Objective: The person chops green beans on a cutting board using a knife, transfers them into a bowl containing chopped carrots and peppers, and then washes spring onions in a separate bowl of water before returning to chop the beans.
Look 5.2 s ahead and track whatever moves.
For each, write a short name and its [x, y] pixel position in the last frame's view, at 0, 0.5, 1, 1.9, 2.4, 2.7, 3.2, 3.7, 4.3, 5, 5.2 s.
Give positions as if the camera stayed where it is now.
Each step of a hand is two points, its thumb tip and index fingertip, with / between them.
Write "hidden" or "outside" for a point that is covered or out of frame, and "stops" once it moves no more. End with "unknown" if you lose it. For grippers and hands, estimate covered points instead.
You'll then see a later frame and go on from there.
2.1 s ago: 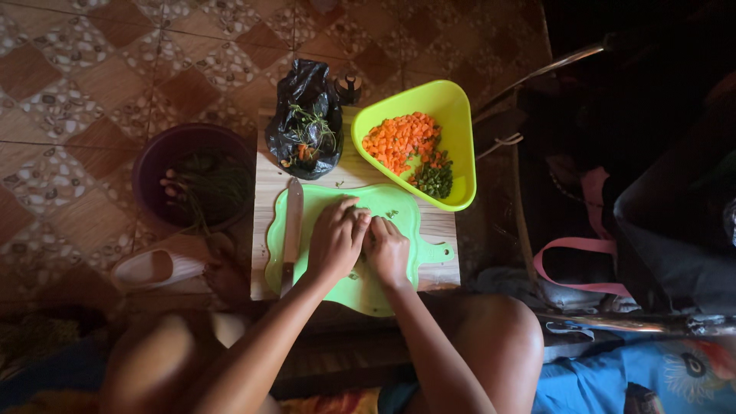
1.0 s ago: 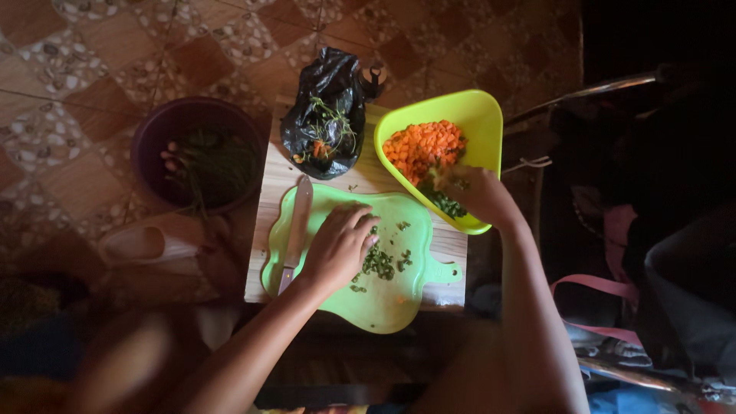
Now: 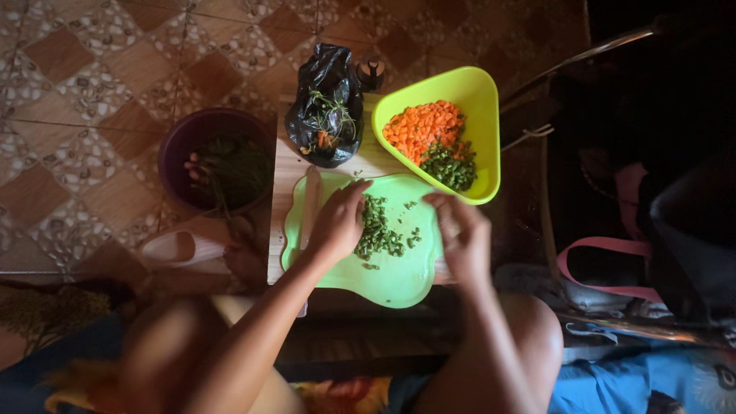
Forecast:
chopped green beans: [378, 233] [373, 226] [356, 216] [375, 220] [374, 241] [374, 241] [374, 241] [374, 241] [361, 217] [343, 218] [345, 218]
left hand: [356, 207]/[367, 183] [362, 209]/[372, 184] [326, 183]/[334, 166] [349, 208]/[355, 198] [348, 204]/[353, 192] [348, 208]/[352, 188] [366, 221]/[363, 195] [347, 200]/[353, 174] [353, 237]/[366, 200] [310, 185]/[315, 157] [314, 185]/[316, 160]
right hand: [439, 205]/[431, 200] [377, 220]/[397, 197] [332, 227]/[352, 204] [353, 228]/[353, 221] [370, 208]/[379, 222] [449, 157]/[447, 168] [430, 153]/[434, 149] [454, 145]/[444, 136] [366, 231]/[375, 204] [325, 238]/[332, 220] [334, 231]/[332, 222]

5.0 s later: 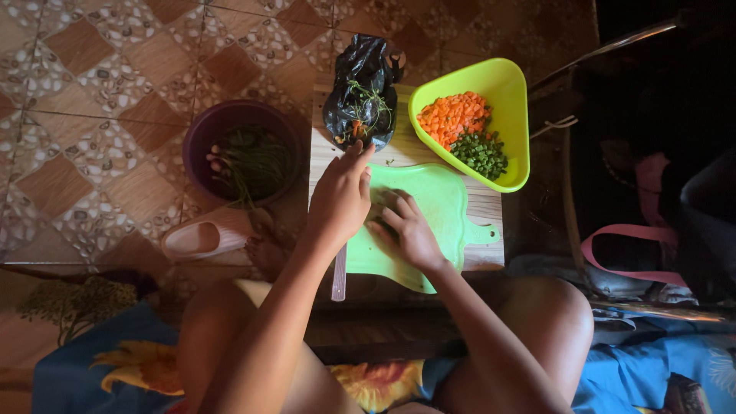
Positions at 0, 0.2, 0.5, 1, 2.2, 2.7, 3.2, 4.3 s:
chopped green beans: [388, 207] [389, 207] [396, 204] [406, 215] [475, 147] [477, 155] stops
left hand: [365, 172]/[369, 144] [368, 172]/[369, 149] [371, 172]/[373, 150] [379, 179]/[378, 155] [420, 238]/[421, 204] [414, 258]/[426, 226] [416, 236]/[430, 213] [394, 210]/[404, 201]
right hand: [372, 226]/[378, 208] [380, 219]/[379, 210] [375, 238]/[387, 213] [379, 227]/[392, 228] [478, 130]/[483, 149] [496, 139]/[488, 131] [499, 137]/[497, 126] [420, 229]/[413, 224]

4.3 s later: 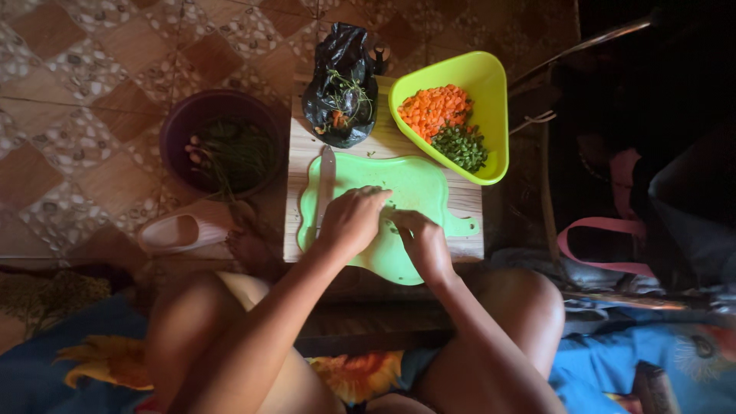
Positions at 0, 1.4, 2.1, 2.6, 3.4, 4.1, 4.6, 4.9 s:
left hand: [377, 205]/[388, 196] [396, 192]/[394, 190] [387, 183]/[391, 179] [448, 129]/[447, 124] [461, 145]/[461, 137] [390, 235]/[393, 230] [485, 152]/[480, 136] [485, 152]/[487, 130]
right hand: [402, 224]/[395, 219] [413, 214]/[408, 201] [384, 233]/[383, 228] [385, 233]/[385, 222] [485, 151]/[485, 137] [493, 140]/[492, 133] [494, 148]/[495, 133] [489, 150]/[495, 133]

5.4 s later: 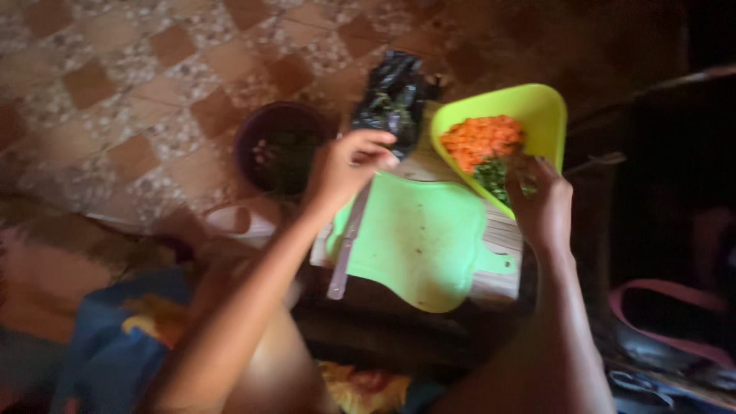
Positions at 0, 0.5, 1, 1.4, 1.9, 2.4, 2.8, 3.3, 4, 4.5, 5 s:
purple plastic basin: [285, 149] [285, 149] [285, 149] [285, 149] [262, 138] [244, 132] [268, 143] [327, 204] [327, 205] [326, 200] [328, 195]
kitchen knife: [350, 235] [350, 235] [350, 235] [350, 235] [350, 235] [391, 224] [395, 238] [464, 276] [435, 271] stops
bunch of spring onions: [279, 161] [279, 161] [279, 161] [279, 161] [257, 157] [244, 158] [262, 174] [313, 229] [308, 226] [328, 219] [368, 192]
bunch of whole green beans: hidden hidden hidden hidden hidden [282, 135] [317, 133] [357, 191] [346, 180] [357, 173] [356, 172]
left hand: [389, 160]/[390, 140] [262, 138]/[264, 133] [260, 177]/[255, 178] [266, 186]/[263, 188] [241, 178]/[241, 181] [221, 187]/[221, 188] [233, 202]/[228, 197] [285, 255]/[284, 246] [286, 258]/[289, 259] [288, 258]/[284, 260] [293, 258]/[288, 263]
right hand: [513, 174]/[513, 160] [360, 232]/[391, 188] [360, 223]/[375, 185] [334, 248]/[361, 197] [343, 241]/[372, 196] [349, 260]/[389, 218] [387, 283]/[408, 236] [465, 320]/[476, 296] [303, 259]/[314, 201] [327, 233]/[330, 195] [336, 192]/[343, 167]

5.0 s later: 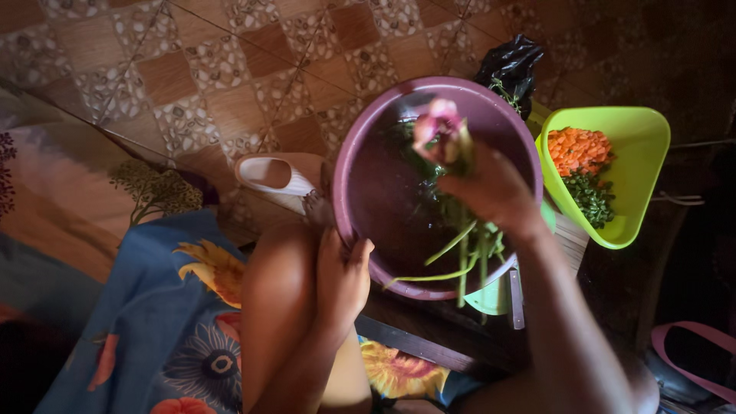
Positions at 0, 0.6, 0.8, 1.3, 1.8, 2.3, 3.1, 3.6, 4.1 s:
bunch of spring onions: [462, 190] [375, 200] [383, 205] [387, 201] [391, 203] [393, 204] [392, 202] [392, 206] [396, 202]
bunch of whole green beans: [453, 166] [447, 164] [430, 138] [442, 182] [460, 184] [456, 221] [440, 245] [437, 249] [454, 229]
left hand: [367, 241]/[358, 246] [361, 243]/[357, 239] [361, 245]/[358, 236] stops
right hand: [438, 185]/[442, 158] [351, 182]/[392, 172] [413, 187]/[400, 173] [424, 144]/[417, 130] [484, 174]/[453, 163] [488, 218]/[459, 182] [457, 276]/[475, 243] [462, 272]/[449, 244] [477, 238]/[451, 216]

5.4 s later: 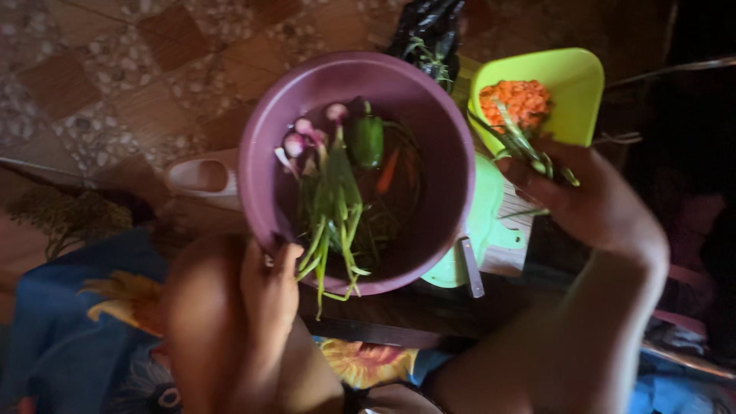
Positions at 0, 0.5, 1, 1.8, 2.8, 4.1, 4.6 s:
bunch of whole green beans: [523, 147] [483, 209] [452, 257] stops
right hand: [505, 183]/[506, 157] [453, 202]/[453, 202] [479, 220]/[501, 179] [416, 151]/[419, 152] [501, 196]/[506, 181] [409, 177]/[397, 190] [428, 181]/[426, 184]

